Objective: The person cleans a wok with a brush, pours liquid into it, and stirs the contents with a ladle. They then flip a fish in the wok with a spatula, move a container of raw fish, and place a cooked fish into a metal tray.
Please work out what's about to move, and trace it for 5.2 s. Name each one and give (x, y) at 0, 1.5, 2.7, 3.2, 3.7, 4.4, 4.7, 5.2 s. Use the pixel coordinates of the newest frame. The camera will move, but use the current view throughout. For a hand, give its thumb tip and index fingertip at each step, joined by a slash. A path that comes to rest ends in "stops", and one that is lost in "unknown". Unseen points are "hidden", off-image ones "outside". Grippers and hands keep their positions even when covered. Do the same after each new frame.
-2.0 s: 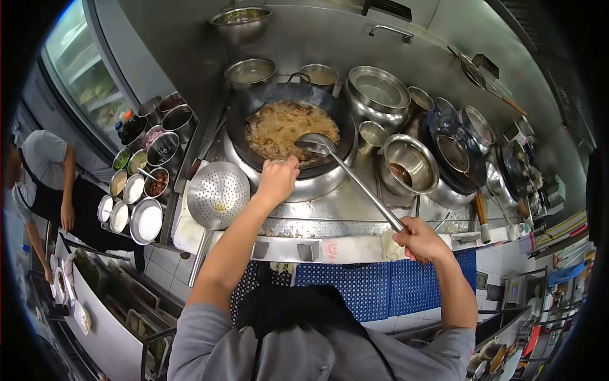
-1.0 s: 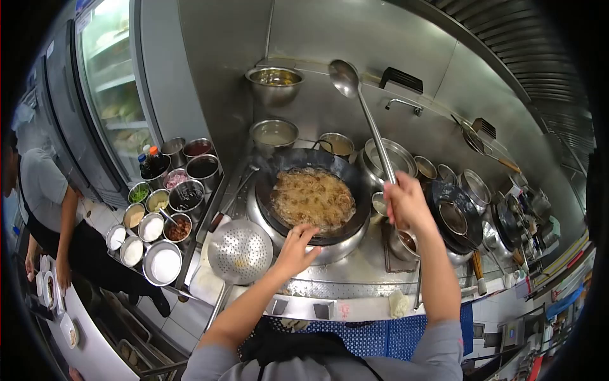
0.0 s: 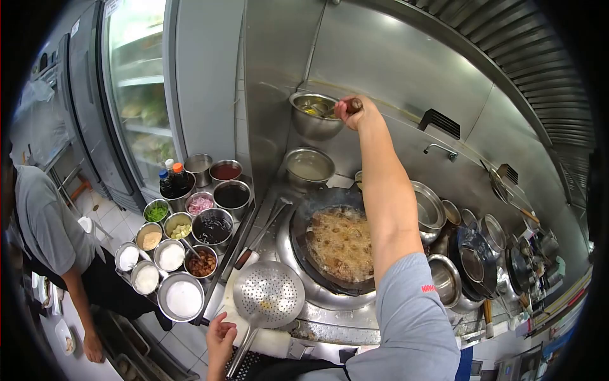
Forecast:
long steel ladle with wooden grip: (335, 110) (491, 257) (501, 259) (386, 116) (363, 108) (335, 101) (358, 99) (467, 179)
left hand: (235, 330)/(224, 314) (357, 377)/(361, 366) (317, 370)/(308, 373) (250, 378)/(243, 376) unknown
right hand: (342, 98)/(342, 102) (509, 268)/(506, 270) (509, 283)/(506, 280) (412, 136)/(412, 139) unknown

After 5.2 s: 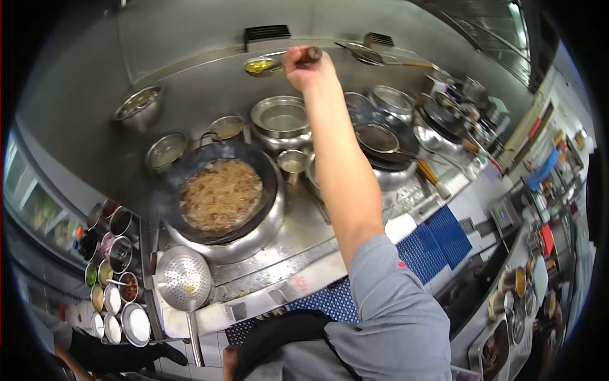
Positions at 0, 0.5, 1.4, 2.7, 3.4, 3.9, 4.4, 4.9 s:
long steel ladle with wooden grip: (278, 65) (398, 142) (390, 152) (307, 250) stops
bamboo wok brush: (432, 178) (432, 178) (432, 178) (432, 178) (432, 178) (432, 178) (433, 177) (444, 190)
left hand: (237, 348)/(239, 347) (254, 348)/(254, 343) (266, 339)/(266, 334) (274, 345)/(278, 337) (275, 337)/(282, 343) (307, 310)/(307, 315) (304, 311)/(300, 315) (294, 331)/(291, 328)
right hand: (303, 44)/(304, 49) (403, 142)/(403, 144) (390, 186)/(396, 173) (305, 303)/(312, 288) (347, 318)/(343, 324) (439, 224)/(435, 228) (441, 196)/(449, 188) (449, 200)/(443, 205)

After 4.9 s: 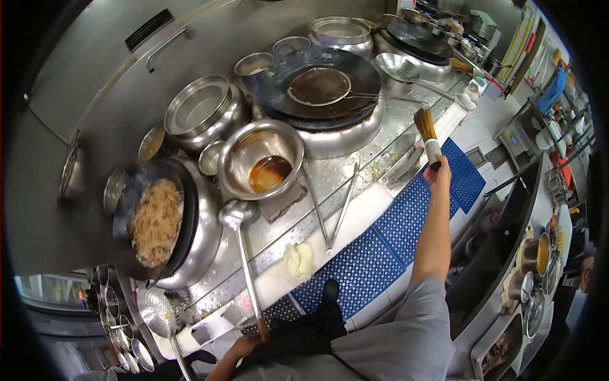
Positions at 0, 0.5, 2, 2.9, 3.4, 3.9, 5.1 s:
bamboo wok brush: (429, 138) (290, 255) (238, 276) (247, 265) stops
long steel wok spatula: hidden hidden (115, 296) hidden hidden (111, 311) (122, 318)
left hand: (261, 344)/(262, 338) (245, 352)/(250, 345) (219, 355)/(220, 346) (138, 288)/(132, 284) (122, 300)/(122, 296) (181, 360)/(183, 356) (168, 313)/(152, 295)
right hand: (438, 154)/(431, 161) (313, 312)/(292, 299) (232, 330)/(237, 319) (265, 363)/(268, 354) (224, 360)/(228, 353) (164, 356)/(162, 344) (180, 330)/(186, 324)

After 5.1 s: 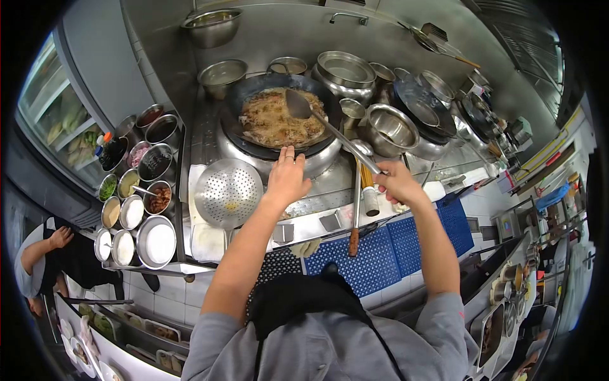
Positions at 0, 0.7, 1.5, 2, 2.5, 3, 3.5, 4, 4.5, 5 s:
long steel wok spatula: (335, 133) (319, 121) (315, 121) (289, 133) (191, 135) (199, 152) hidden hidden hidden hidden
left hand: (306, 180)/(300, 155) (307, 182)/(301, 163) (304, 182)/(297, 168) (310, 194)/(315, 194) (197, 173)/(191, 170) (202, 179)/(198, 174) (353, 257)/(367, 246) (356, 251)/(360, 244) (419, 238)/(418, 233) (462, 217)/(461, 218)
right hand: (375, 178)/(375, 178) (335, 154)/(332, 156) (337, 167)/(337, 158) (307, 203)/(316, 176) (349, 233)/(357, 213) (352, 257)/(354, 249) (338, 242)/(337, 230) (377, 264)/(375, 262) (413, 271)/(413, 272) (436, 264)/(433, 272)

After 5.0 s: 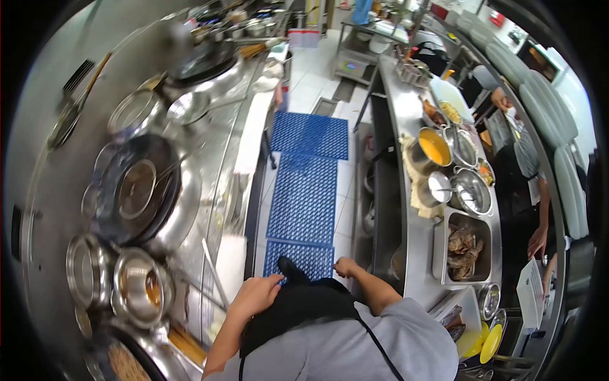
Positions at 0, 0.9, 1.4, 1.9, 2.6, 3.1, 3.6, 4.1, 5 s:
round wire mesh skimmer: (142, 187) (142, 187) (138, 192) (139, 169) (135, 167) (138, 194) (129, 174) (142, 164) (124, 183)
left hand: (279, 287)/(281, 278) (283, 189)/(280, 176) (289, 189)/(282, 180) (283, 244)/(290, 244) (297, 273)/(301, 275) (258, 254)/(253, 258) (248, 245)/(241, 249) (252, 257)/(245, 261) (288, 249)/(287, 243)
right hand: (332, 265)/(338, 273) (202, 129)/(198, 150) (171, 163)/(168, 171) (192, 136)/(184, 138) (181, 154)/(175, 154) (187, 163)/(186, 164) (205, 140)/(204, 142) (193, 147)/(192, 150) (191, 150)/(181, 154)

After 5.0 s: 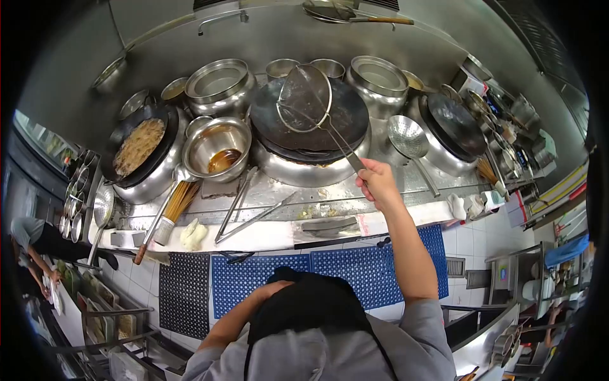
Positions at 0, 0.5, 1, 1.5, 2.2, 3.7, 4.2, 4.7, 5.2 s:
round wire mesh skimmer: (309, 103) (361, 101) (321, 119) (303, 104) (348, 114) (355, 95) (348, 120) (303, 125) (287, 110)
left hand: (294, 289)/(300, 285) (277, 295)/(272, 304) (271, 294)/(268, 295) (297, 280)/(302, 279) (278, 295)/(280, 299) (160, 370)/(145, 309) (174, 363)/(168, 302) (162, 376)/(149, 318) (192, 244)/(200, 247)
right hand: (360, 172)/(353, 161) (387, 164)/(390, 149) (351, 161)/(349, 156) (342, 153)/(338, 147) (380, 168)/(382, 156) (391, 155)/(392, 141) (383, 171)/(385, 161) (352, 171)/(351, 164) (347, 153)/(346, 148)

